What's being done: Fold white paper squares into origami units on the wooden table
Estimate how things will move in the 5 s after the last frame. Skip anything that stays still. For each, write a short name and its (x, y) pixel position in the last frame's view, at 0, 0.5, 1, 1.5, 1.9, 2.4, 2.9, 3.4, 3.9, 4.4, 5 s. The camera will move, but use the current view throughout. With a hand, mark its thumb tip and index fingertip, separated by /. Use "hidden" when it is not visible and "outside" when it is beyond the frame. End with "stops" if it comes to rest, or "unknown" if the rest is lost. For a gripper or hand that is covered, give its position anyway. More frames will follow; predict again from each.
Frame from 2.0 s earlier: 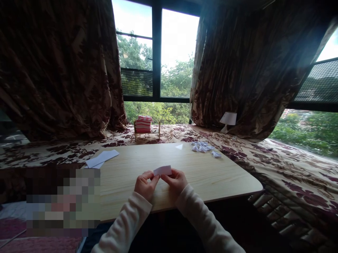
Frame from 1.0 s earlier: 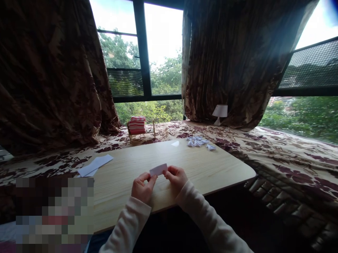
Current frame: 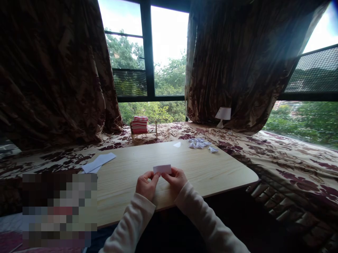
white paper square: (162, 169) (159, 168) (163, 169) (163, 169) (164, 169) (163, 170) (161, 175) (162, 176) (161, 175) (163, 177) (160, 172)
right hand: (162, 173)/(161, 173) (167, 168)/(167, 172) (165, 171)/(164, 174) (165, 171)/(164, 173) (166, 170)/(165, 173) (165, 171)/(165, 174) (164, 172)/(164, 174) (164, 170)/(163, 175) stops

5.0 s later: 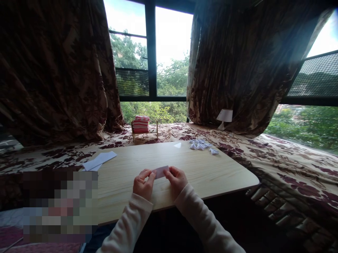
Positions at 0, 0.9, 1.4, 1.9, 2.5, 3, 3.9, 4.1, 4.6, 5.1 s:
white paper square: (161, 172) (163, 170) (160, 170) (161, 170) (160, 171) (158, 173) (154, 173) (154, 173) (154, 174) (155, 176)
left hand: (156, 170)/(157, 178) (157, 172)/(158, 174) (158, 173)/(158, 177) (158, 172)/(158, 177) (154, 170)/(159, 177) (154, 170)/(157, 174) (150, 169)/(153, 170) (150, 168)/(153, 170) (150, 169)/(154, 172) (70, 180)/(76, 173)
right hand: (166, 169)/(166, 175) (167, 172)/(167, 174) (167, 174)/(165, 165) (167, 174)/(164, 169) (167, 173)/(164, 173) (166, 178)/(160, 177) (161, 182)/(158, 176) (160, 182)/(158, 175) (160, 181)/(157, 177) (162, 175)/(158, 179)

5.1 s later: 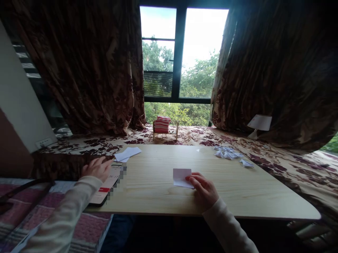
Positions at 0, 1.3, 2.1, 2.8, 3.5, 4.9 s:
white paper square: (183, 178) (182, 179) (187, 174) (188, 172) (186, 170) (149, 172)
left hand: (108, 166)/(112, 161) (113, 185)/(100, 171) (168, 162)/(166, 156) (185, 176)/(181, 164) (184, 175)/(180, 163) (143, 183)/(140, 170)
right hand: (191, 178)/(186, 181) (190, 178)/(185, 181) (195, 175)/(190, 177) (195, 174)/(190, 175) (189, 179)/(188, 175) (154, 186)/(153, 179)

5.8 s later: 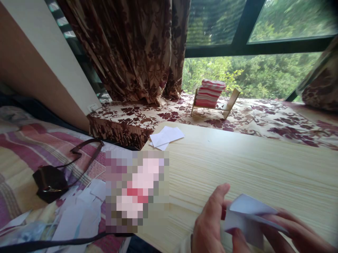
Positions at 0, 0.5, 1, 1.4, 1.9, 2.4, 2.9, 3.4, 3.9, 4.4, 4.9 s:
white paper square: (325, 246) outside outside outside outside outside outside outside outside outside outside

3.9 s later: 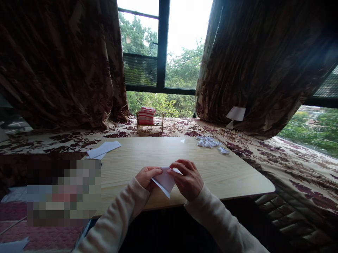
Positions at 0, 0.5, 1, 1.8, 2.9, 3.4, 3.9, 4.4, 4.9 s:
white paper square: (165, 181) (165, 181) (167, 181) (164, 187) (163, 188) stops
left hand: (165, 171)/(168, 172) (162, 176)/(169, 174) (167, 172)/(170, 172) (173, 213)/(173, 195) (170, 208)/(171, 193) (168, 208)/(171, 196) (168, 207)/(171, 187) (167, 204)/(172, 189) (166, 202)/(171, 191)
right hand: (172, 174)/(166, 172) (174, 173)/(167, 171) (175, 172)/(169, 171) (178, 181)/(172, 182) (169, 190)/(166, 189) (178, 182)/(176, 183) (176, 186)/(172, 187) (175, 189)/(173, 190) (174, 191)/(173, 192)

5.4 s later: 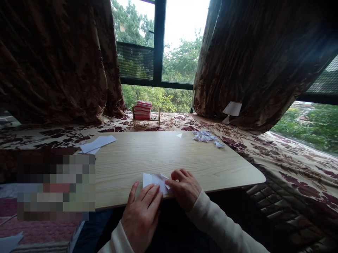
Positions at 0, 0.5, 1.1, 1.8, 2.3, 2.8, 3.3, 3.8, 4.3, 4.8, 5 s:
white paper square: (157, 183) (158, 186) (167, 192) (169, 198) stops
left hand: (158, 206)/(166, 193) (162, 213)/(172, 198) (171, 221)/(167, 196) (158, 215)/(167, 196) (157, 213)/(167, 196) (155, 212)/(167, 196) (158, 209)/(168, 198) stops
right hand: (170, 185)/(167, 185) (171, 178)/(165, 177) (169, 171)/(167, 174) (171, 181)/(169, 183) (171, 184)/(171, 186) (172, 183)/(171, 186) (172, 186)/(170, 186) (175, 185)/(172, 186) (171, 187)/(172, 188) stops

